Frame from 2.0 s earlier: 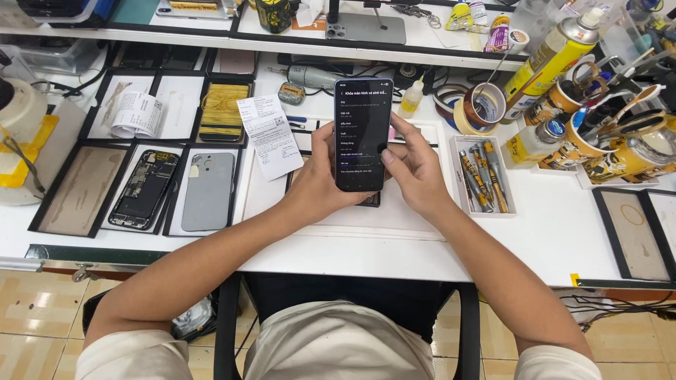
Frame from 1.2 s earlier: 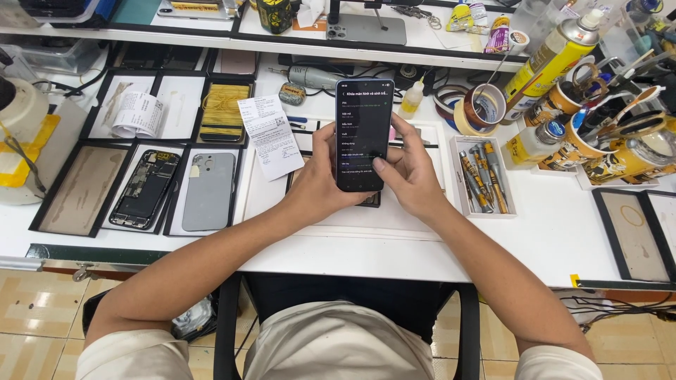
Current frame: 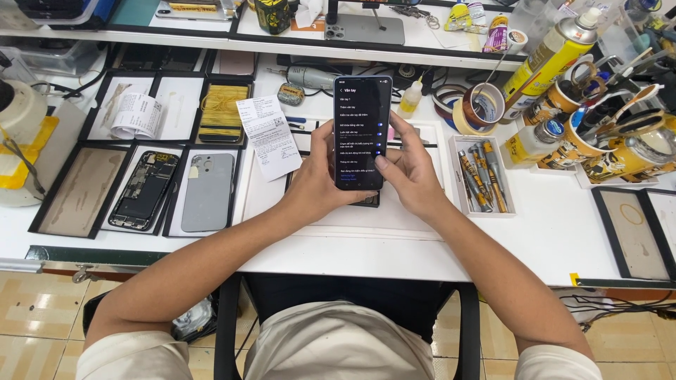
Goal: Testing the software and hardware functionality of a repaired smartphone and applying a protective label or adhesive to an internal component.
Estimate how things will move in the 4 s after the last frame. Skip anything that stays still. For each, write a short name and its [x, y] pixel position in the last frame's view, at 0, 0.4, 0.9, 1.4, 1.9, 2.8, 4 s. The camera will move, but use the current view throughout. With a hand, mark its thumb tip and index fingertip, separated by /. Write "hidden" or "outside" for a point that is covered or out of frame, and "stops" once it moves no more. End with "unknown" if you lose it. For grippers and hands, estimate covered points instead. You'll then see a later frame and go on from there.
light blue smartphone: [361, 133] [361, 132] [362, 133] [376, 148] [376, 148] [357, 130] [357, 130]
left hand: [374, 195]/[342, 121] [374, 193]/[342, 119] [372, 193]/[341, 120] [372, 205]/[356, 136] [372, 203]/[357, 137] [372, 191]/[337, 117] [374, 191]/[338, 117]
right hand: [379, 157]/[386, 108] [378, 159]/[386, 108] [377, 160]/[386, 110] [404, 143]/[408, 110] [409, 138]/[404, 111] [373, 165]/[379, 115] [379, 158]/[375, 119]

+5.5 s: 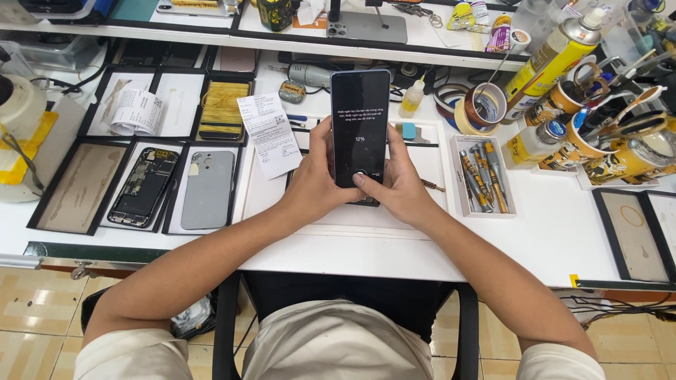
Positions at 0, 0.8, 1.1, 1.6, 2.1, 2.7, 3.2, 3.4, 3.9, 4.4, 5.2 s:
right hand: [357, 177]/[375, 116] [372, 179]/[371, 109] [370, 179]/[371, 112] [368, 182]/[371, 113] [368, 179]/[371, 108] [371, 179]/[371, 110] [365, 189]/[369, 114] [368, 178]/[372, 115] [364, 176]/[371, 119] [364, 166]/[374, 120] [390, 145]/[382, 118]

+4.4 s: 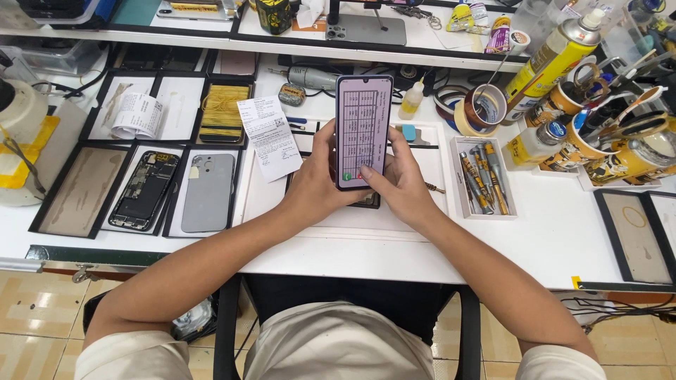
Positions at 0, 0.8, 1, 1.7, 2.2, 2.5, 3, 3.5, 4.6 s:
right hand: [363, 168]/[372, 121] [389, 146]/[380, 119] [384, 152]/[380, 123] [366, 163]/[377, 129] [366, 169]/[376, 125] [368, 166]/[376, 123] [369, 168]/[375, 125] [363, 174]/[375, 123] [369, 166]/[376, 123]

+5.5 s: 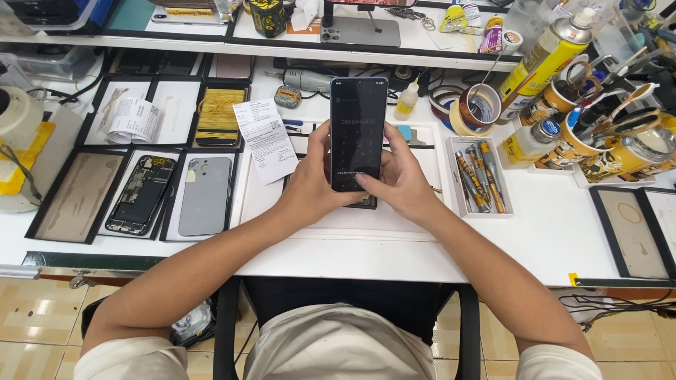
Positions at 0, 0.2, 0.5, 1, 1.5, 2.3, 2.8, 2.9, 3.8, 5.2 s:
light blue smartphone: [358, 134] [359, 134] [359, 134] [360, 135] [362, 135] [366, 139] [362, 136] [362, 135] [383, 138] [398, 128]
left hand: [370, 197]/[338, 119] [369, 195]/[337, 119] [368, 195]/[337, 117] [371, 194]/[339, 116] [371, 194]/[339, 117] [369, 196]/[345, 121] [371, 195]/[341, 117] [372, 195]/[340, 116] [349, 203]/[332, 112] [352, 209]/[354, 187]
right hand: [360, 177]/[369, 117] [361, 175]/[370, 117] [360, 180]/[370, 117] [350, 184]/[374, 115] [369, 163]/[371, 124] [391, 141]/[377, 136] [375, 152]/[370, 124] [377, 151]/[371, 126] [413, 129]/[364, 126] [427, 118]/[380, 116]

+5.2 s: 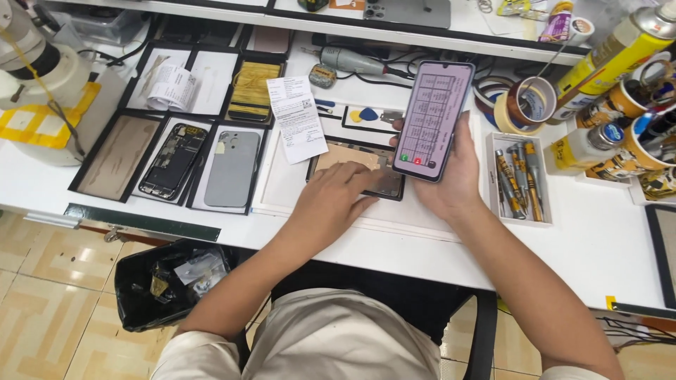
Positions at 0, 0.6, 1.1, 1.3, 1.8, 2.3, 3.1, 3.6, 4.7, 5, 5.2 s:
light blue smartphone: [433, 120] [427, 127] [388, 127] [389, 131] [395, 161] [405, 164] [399, 151] [505, 171] [480, 171] [477, 171] [485, 184]
black charging cable with gold plug: hidden hidden hidden hidden outside outside [585, 349] [495, 253] [466, 243] [461, 239] [457, 249]
left hand: [374, 200]/[379, 179] [397, 116]/[388, 92] [389, 125]/[389, 121] [391, 137]/[376, 121] [406, 153]/[424, 142] [417, 164]/[433, 146] [406, 130]/[430, 130] [473, 139]/[551, 153] [446, 140]/[528, 152] [439, 140]/[528, 150] [452, 145]/[541, 170]
right hand: [468, 112]/[415, 105] [456, 119]/[407, 111] [401, 144]/[422, 96] [399, 150]/[415, 111] outside outside [602, 372]/[585, 338] [500, 261]/[489, 241] [469, 249]/[464, 240] [463, 244]/[455, 235] [509, 242]/[460, 226]

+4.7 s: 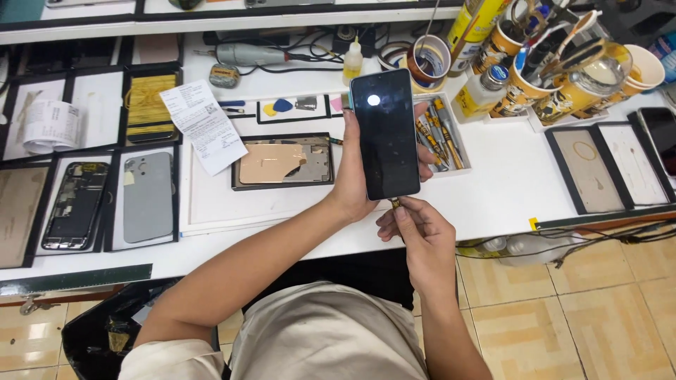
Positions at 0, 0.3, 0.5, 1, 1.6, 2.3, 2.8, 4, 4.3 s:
light blue smartphone: [386, 134] [383, 135] [393, 145] [389, 154] [395, 164] [398, 167] [397, 164] [366, 140] [368, 145]
black charging cable with gold plug: [396, 205] [391, 202] [389, 212] [393, 218] [392, 225] [392, 229] [391, 227] [391, 207] [395, 213]
left hand: [345, 112]/[424, 105] [339, 113]/[423, 104] [352, 116]/[437, 120] [353, 114]/[431, 128] [362, 123]/[439, 146] [367, 123]/[441, 148] [364, 122]/[439, 146] [320, 107]/[398, 109] [318, 110]/[397, 110]
right hand: [400, 209]/[395, 202] [393, 206]/[386, 200] [430, 193]/[388, 190] [430, 184]/[383, 183] [440, 188]/[388, 186] [442, 187]/[385, 186] [441, 190]/[387, 191] [385, 207]/[389, 198] [392, 211]/[394, 203]

